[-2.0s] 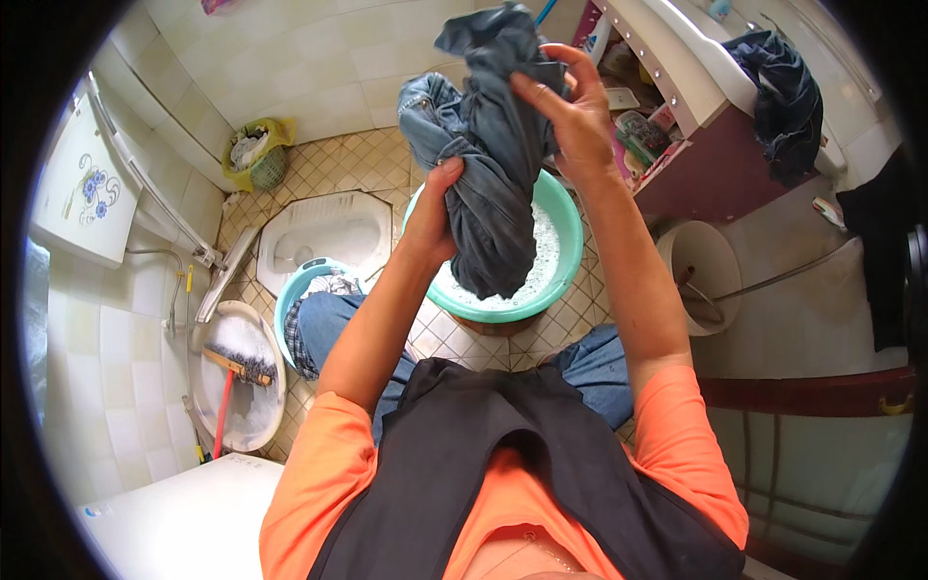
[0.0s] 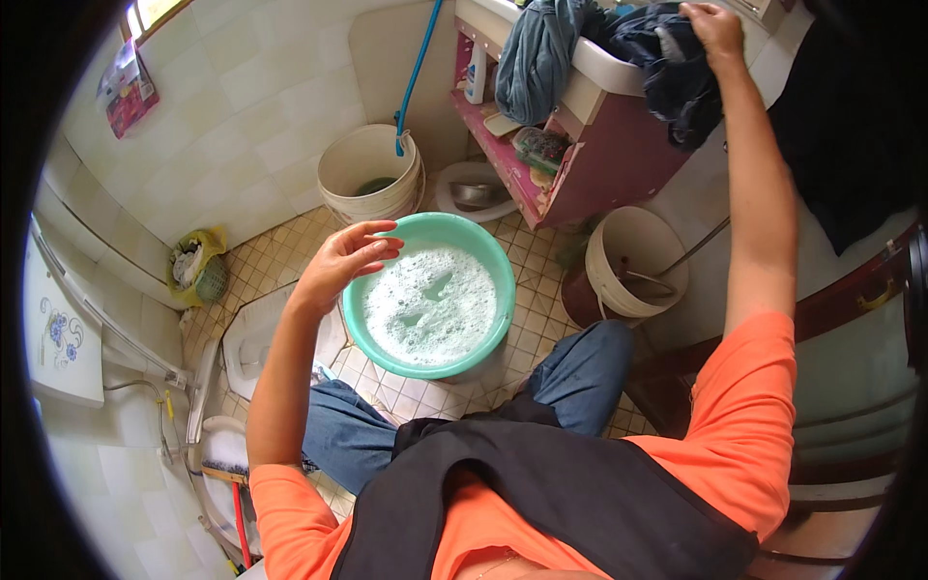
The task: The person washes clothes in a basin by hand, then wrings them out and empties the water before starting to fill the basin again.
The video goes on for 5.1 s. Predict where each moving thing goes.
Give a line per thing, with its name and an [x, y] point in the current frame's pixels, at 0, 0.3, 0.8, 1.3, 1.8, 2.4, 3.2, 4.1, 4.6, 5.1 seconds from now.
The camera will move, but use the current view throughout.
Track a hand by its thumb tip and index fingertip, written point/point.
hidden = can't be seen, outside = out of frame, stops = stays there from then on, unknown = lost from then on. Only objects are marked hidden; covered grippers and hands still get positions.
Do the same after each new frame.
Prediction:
dark blue jeans: [670, 65] [650, 81] [545, 168] [389, 258] [403, 262] [437, 233] [416, 214] [348, 286] [410, 318] [429, 339]
left hand: [384, 241]/[390, 227] [380, 238]/[382, 229] [344, 102]/[445, 75] [316, 243]/[328, 232] [276, 213]/[279, 215] [390, 133]/[387, 133] [348, 256]/[322, 207] [268, 248]/[283, 242] [357, 327]/[335, 322] [416, 304]/[398, 285]

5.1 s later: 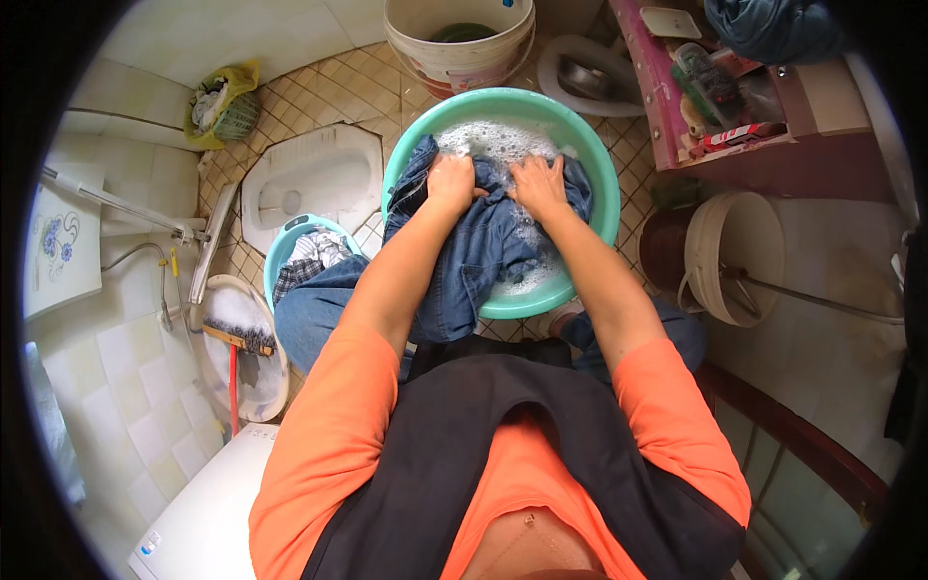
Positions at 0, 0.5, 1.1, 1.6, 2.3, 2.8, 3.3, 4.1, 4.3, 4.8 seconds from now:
dark blue jeans: [486, 239] [477, 235] [479, 238] [477, 249] [487, 257] [507, 245] [519, 251] [512, 247] [505, 237] [504, 222]
left hand: [483, 191]/[467, 160] [454, 150]/[465, 153] [451, 174]/[439, 162] [449, 139]/[474, 143] [475, 150]/[496, 156] [481, 164]/[500, 171] [503, 169]/[516, 176] [501, 171]/[505, 177] [481, 170]/[471, 151] [492, 125]/[498, 126]
right hand: [515, 186]/[512, 159] [497, 181]/[513, 185] [520, 168]/[530, 147] [469, 207]/[478, 174] [483, 202]/[495, 175] [525, 145]/[543, 130] [504, 149]/[521, 142] [519, 143]/[537, 142] [548, 141]/[561, 141] [556, 165]/[554, 151]

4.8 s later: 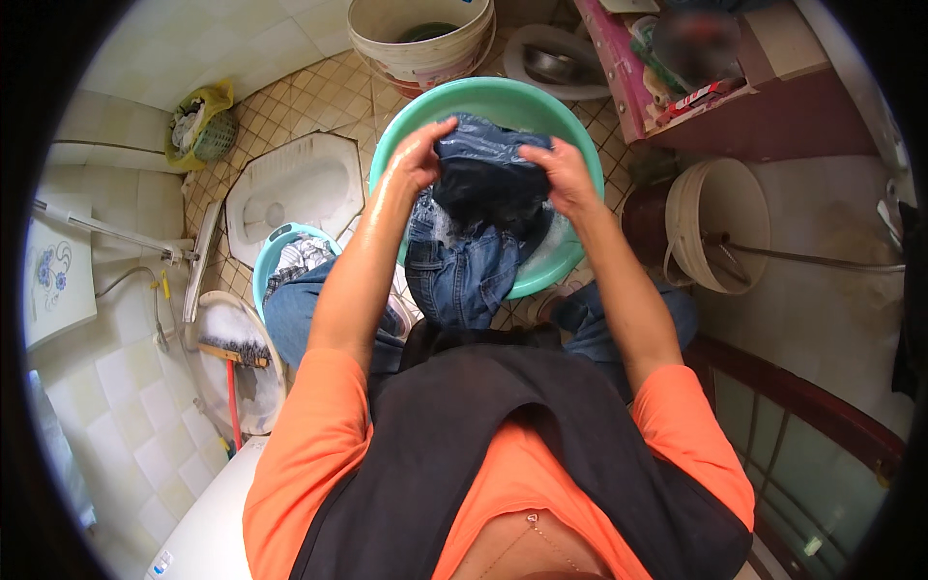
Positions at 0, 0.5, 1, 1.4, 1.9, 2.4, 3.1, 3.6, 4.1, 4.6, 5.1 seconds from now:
dark blue jeans: [478, 210] [468, 234] [464, 207] [472, 208] [446, 205] [465, 227] [485, 240] [478, 247] [487, 238] [495, 242] [499, 215]
left hand: [458, 117]/[465, 118] [439, 180]/[441, 185] [390, 124]/[403, 130] [391, 124]/[408, 138] [355, 110]/[380, 117] [454, 168]/[420, 145] [463, 154]/[470, 160] [448, 139]/[478, 147] [489, 208]/[483, 172] [502, 166]/[487, 144] [496, 147]/[490, 148]
right hand: [523, 149]/[522, 136] [510, 214]/[530, 207] [540, 177]/[547, 154] [533, 136]/[539, 133] [520, 162]/[525, 157] [494, 163]/[512, 127] [456, 157]/[464, 149] [459, 202]/[464, 180] [513, 185]/[516, 156] [508, 158]/[524, 135] [538, 191]/[539, 159]

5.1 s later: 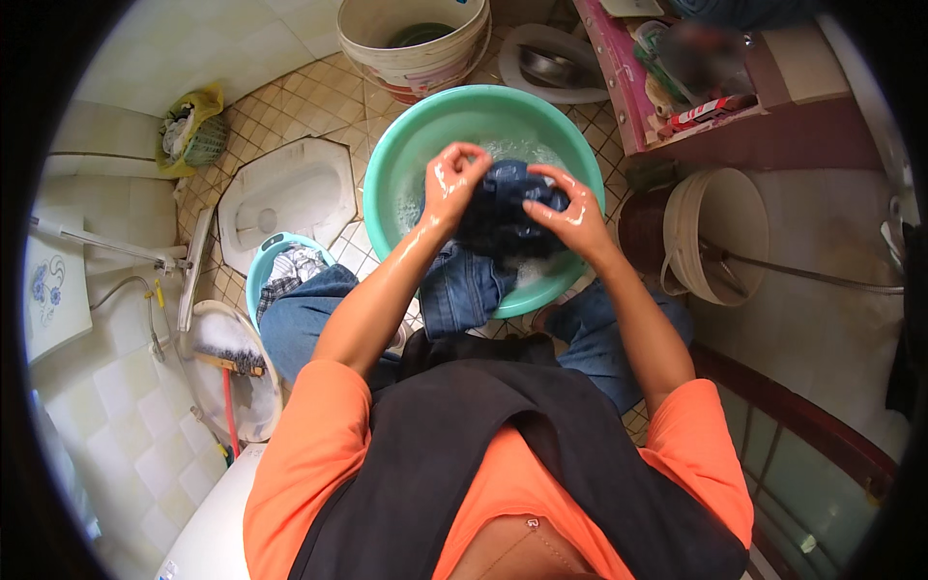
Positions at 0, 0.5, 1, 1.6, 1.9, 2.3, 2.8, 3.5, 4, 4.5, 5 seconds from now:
dark blue jeans: [490, 232] [481, 245] [479, 206] [484, 230] [489, 238] [489, 187] [503, 215] [483, 188] [493, 193] [491, 190] [481, 190]
left hand: [487, 160]/[480, 160] [480, 213]/[467, 168] [462, 147]/[443, 153] [474, 239]/[465, 186] [489, 207]/[470, 168] [461, 126]/[448, 135] [480, 209]/[460, 169] [445, 156]/[443, 158] [496, 231]/[501, 203] [452, 193]/[437, 173] [459, 204]/[425, 175]
right hand: [530, 208]/[531, 174] [481, 230]/[489, 186] [501, 142]/[515, 138] [501, 232]/[502, 181] [491, 206]/[495, 167] [511, 140]/[523, 147] [496, 229]/[506, 175] [536, 141]/[540, 143] [523, 180]/[548, 153] [529, 160]/[533, 153] [493, 144]/[507, 123]

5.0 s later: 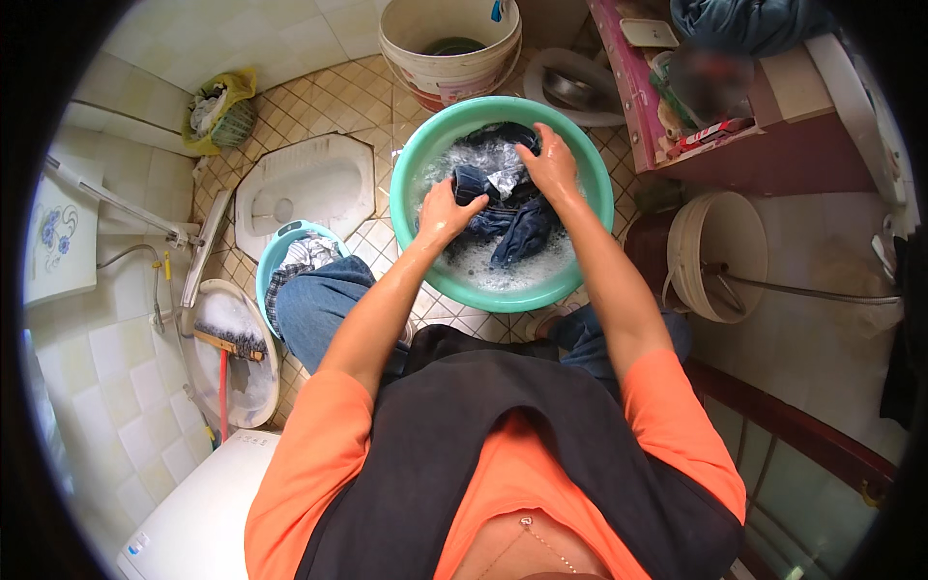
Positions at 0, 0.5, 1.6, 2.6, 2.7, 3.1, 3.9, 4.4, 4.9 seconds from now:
dark blue jeans: [503, 196] [531, 174] [518, 224] [602, 77] [587, 91] [530, 169] [543, 183] [483, 238] [541, 198]
left hand: [482, 206]/[453, 176] [486, 195]/[456, 169] [544, 120]/[541, 102] [564, 96]/[540, 59] [530, 63]/[532, 55] [568, 62]/[576, 10] [556, 119]/[531, 64] [500, 156]/[565, 163] [531, 165]/[576, 148]
right hand: [518, 154]/[532, 137] [573, 100]/[587, 88] [523, 182]/[571, 102] unknown

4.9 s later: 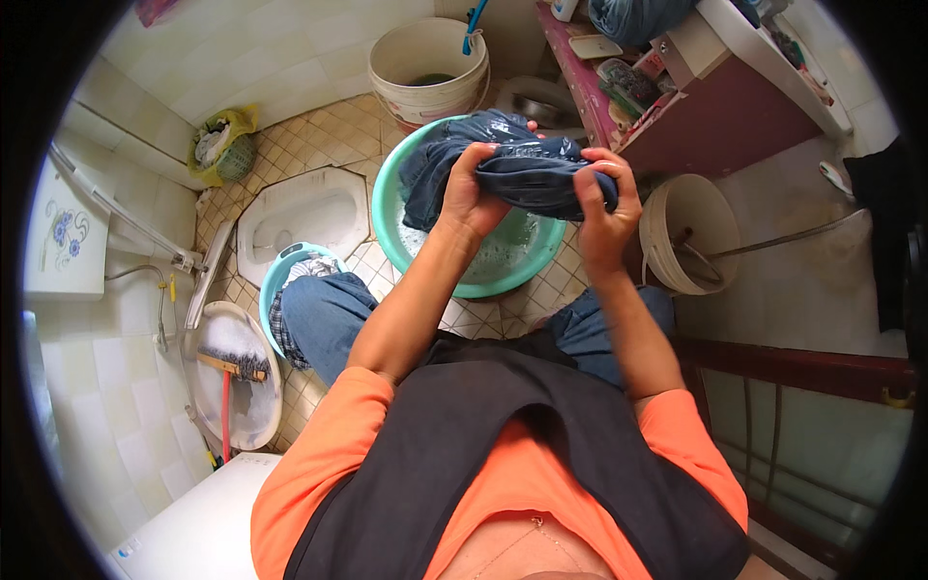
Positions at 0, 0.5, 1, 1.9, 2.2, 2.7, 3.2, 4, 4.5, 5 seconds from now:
dark blue jeans: [508, 167] [488, 157] [489, 189] [452, 181] [457, 202] [505, 188] [504, 137] [508, 157] [411, 109] [362, 166]
left hand: [497, 143]/[532, 131] [540, 204]/[540, 181] [529, 266]/[535, 242] [432, 164]/[489, 174] [426, 220]/[499, 237] [468, 144]/[511, 141] [539, 141]/[558, 134] [544, 234]/[559, 205] [414, 76]/[430, 76] [328, 131]/[352, 128]
right hand: [580, 173]/[588, 170] [529, 157]/[491, 164] [505, 169]/[470, 191] [486, 237]/[468, 233] [506, 253]/[496, 241] [548, 281]/[561, 255] [596, 176]/[583, 177] [515, 156]/[489, 173] [558, 214]/[577, 203] [545, 255]/[542, 251]

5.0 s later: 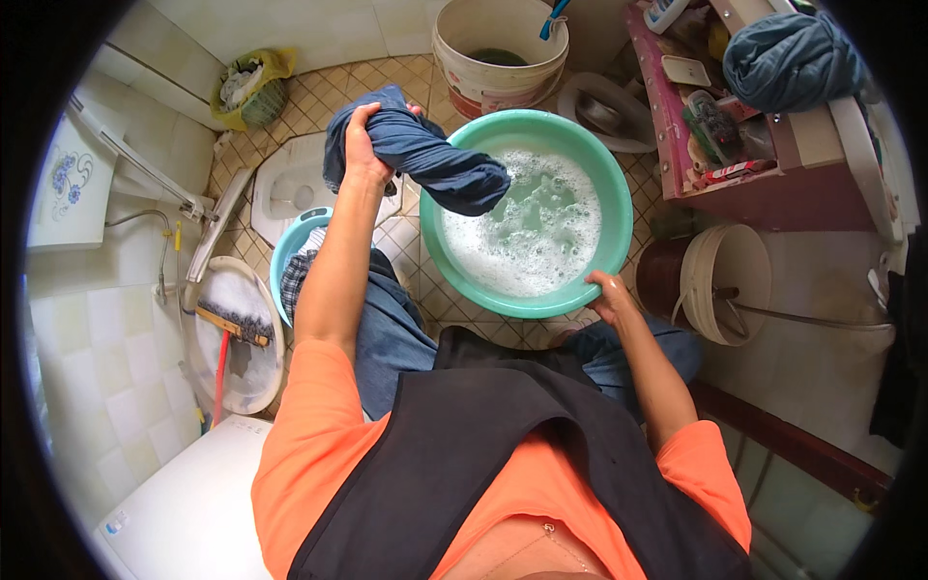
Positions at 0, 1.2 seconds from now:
left hand: [379, 100]/[407, 101] [409, 98]/[439, 104]
right hand: [588, 277]/[584, 269] [597, 267]/[605, 255]

